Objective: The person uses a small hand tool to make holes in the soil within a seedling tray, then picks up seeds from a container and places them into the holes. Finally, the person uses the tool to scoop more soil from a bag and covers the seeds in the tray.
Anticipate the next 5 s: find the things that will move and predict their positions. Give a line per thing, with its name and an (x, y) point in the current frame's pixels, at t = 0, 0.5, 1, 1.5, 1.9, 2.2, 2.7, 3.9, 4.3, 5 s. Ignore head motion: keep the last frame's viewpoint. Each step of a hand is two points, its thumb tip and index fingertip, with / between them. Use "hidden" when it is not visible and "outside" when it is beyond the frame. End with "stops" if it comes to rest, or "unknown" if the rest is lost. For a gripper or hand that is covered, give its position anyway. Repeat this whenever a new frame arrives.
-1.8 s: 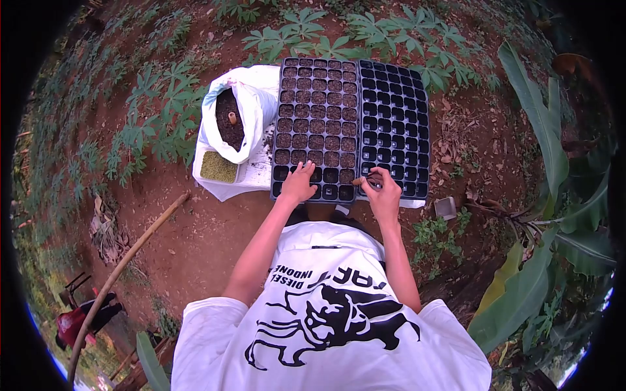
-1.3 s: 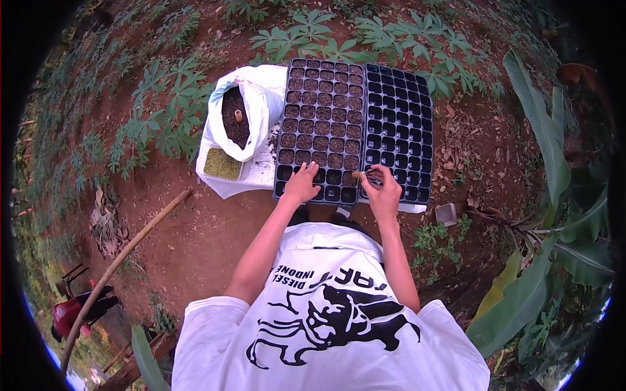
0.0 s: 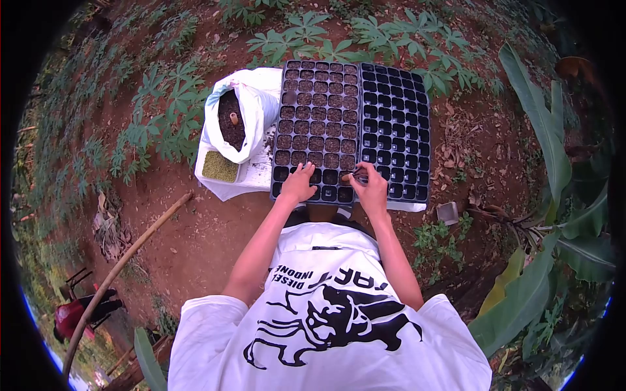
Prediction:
small wooden-handled hand rake: (352, 176) (355, 174) (358, 175) (354, 173) (300, 188) (257, 179) stops
small wooden-handled trowel: (234, 119) (234, 119) (234, 119) (234, 119) (234, 119) (234, 119) (234, 119) (232, 128) (234, 130) (239, 132)
left hand: (314, 189)/(312, 165) (317, 189)/(312, 165) (323, 199)/(316, 179) (303, 203)/(302, 193) (255, 172)/(254, 167) (218, 139)/(210, 128) (228, 127)/(222, 106) (218, 131)/(222, 110) (217, 132)/(222, 111) (217, 132)/(214, 110)
right hand: (351, 175)/(359, 165) (354, 174)/(360, 161) (356, 175)/(367, 155) (350, 166)/(354, 162) (294, 174)/(299, 164) (255, 164)/(263, 160) (244, 118)/(249, 114) (231, 135)/(238, 128) (233, 137)/(241, 133) (239, 139)/(246, 136)

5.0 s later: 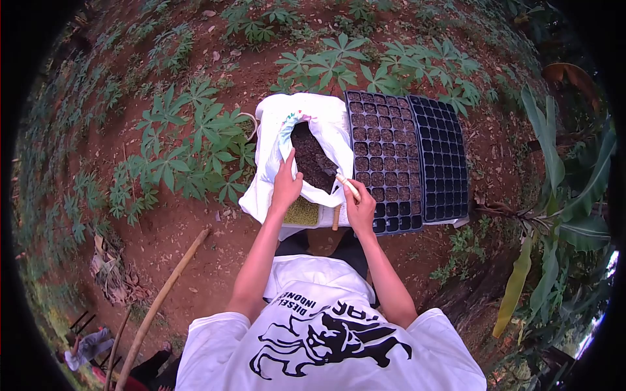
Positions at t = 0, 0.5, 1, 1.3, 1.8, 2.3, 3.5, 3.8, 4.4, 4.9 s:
small wooden-handled trowel: (339, 177) (398, 206) (429, 217) (426, 213) (429, 214) (428, 210) (318, 172) (320, 167) stops
left hand: (300, 174)/(292, 148) (329, 211)/(322, 188) (396, 218)/(391, 215) (397, 217)/(399, 207) (387, 217)/(386, 206) (372, 213)/(371, 204) (297, 175)/(285, 152) stops
right hand: (347, 186)/(349, 181) (403, 213)/(404, 207) (435, 223)/(435, 220) (431, 218)/(432, 214) (432, 218)/(434, 216) (435, 210)/(432, 212) (314, 171)/(326, 174) (320, 168)/(330, 172) (326, 170)/(334, 173) (328, 170)/(336, 173)

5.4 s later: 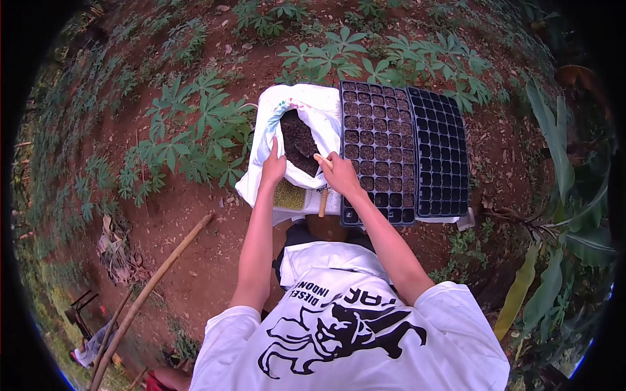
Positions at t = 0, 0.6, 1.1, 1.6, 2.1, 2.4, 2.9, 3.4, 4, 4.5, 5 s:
small wooden-handled trowel: (316, 156) (364, 173) (419, 211) (423, 205) (409, 193) (348, 175) (306, 157) (311, 157) (313, 159) (336, 174) (414, 216)
left hand: (283, 157)/(273, 136) (300, 169)/(289, 152) (391, 206)/(392, 196) (382, 203)/(382, 194) (312, 171)/(314, 166) (292, 158)/(276, 140) (288, 166)/(277, 144) (287, 165)/(275, 142) (286, 164)/(274, 143) (289, 166)/(276, 143) (358, 191)/(358, 179)
right hand: (321, 163)/(329, 163) (372, 182)/(376, 182) (424, 218)/(425, 216) (421, 206)/(423, 202) (422, 193)/(418, 197) (362, 181)/(362, 182) (305, 157)/(313, 154) (311, 159)/(321, 158) (315, 160)/(325, 160) (340, 179)/(347, 178) (417, 220)/(421, 221)

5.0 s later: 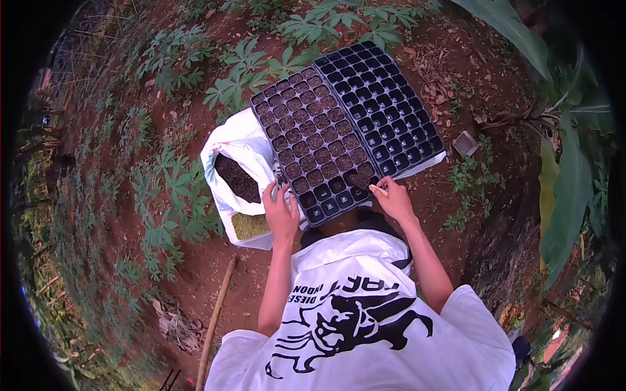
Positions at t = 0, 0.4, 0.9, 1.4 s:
left hand: (292, 196)/(287, 186) (337, 195)/(333, 180) stops
right hand: (374, 190)/(381, 187) (369, 186)/(374, 181) (367, 182)/(370, 178) (364, 185)/(368, 181)

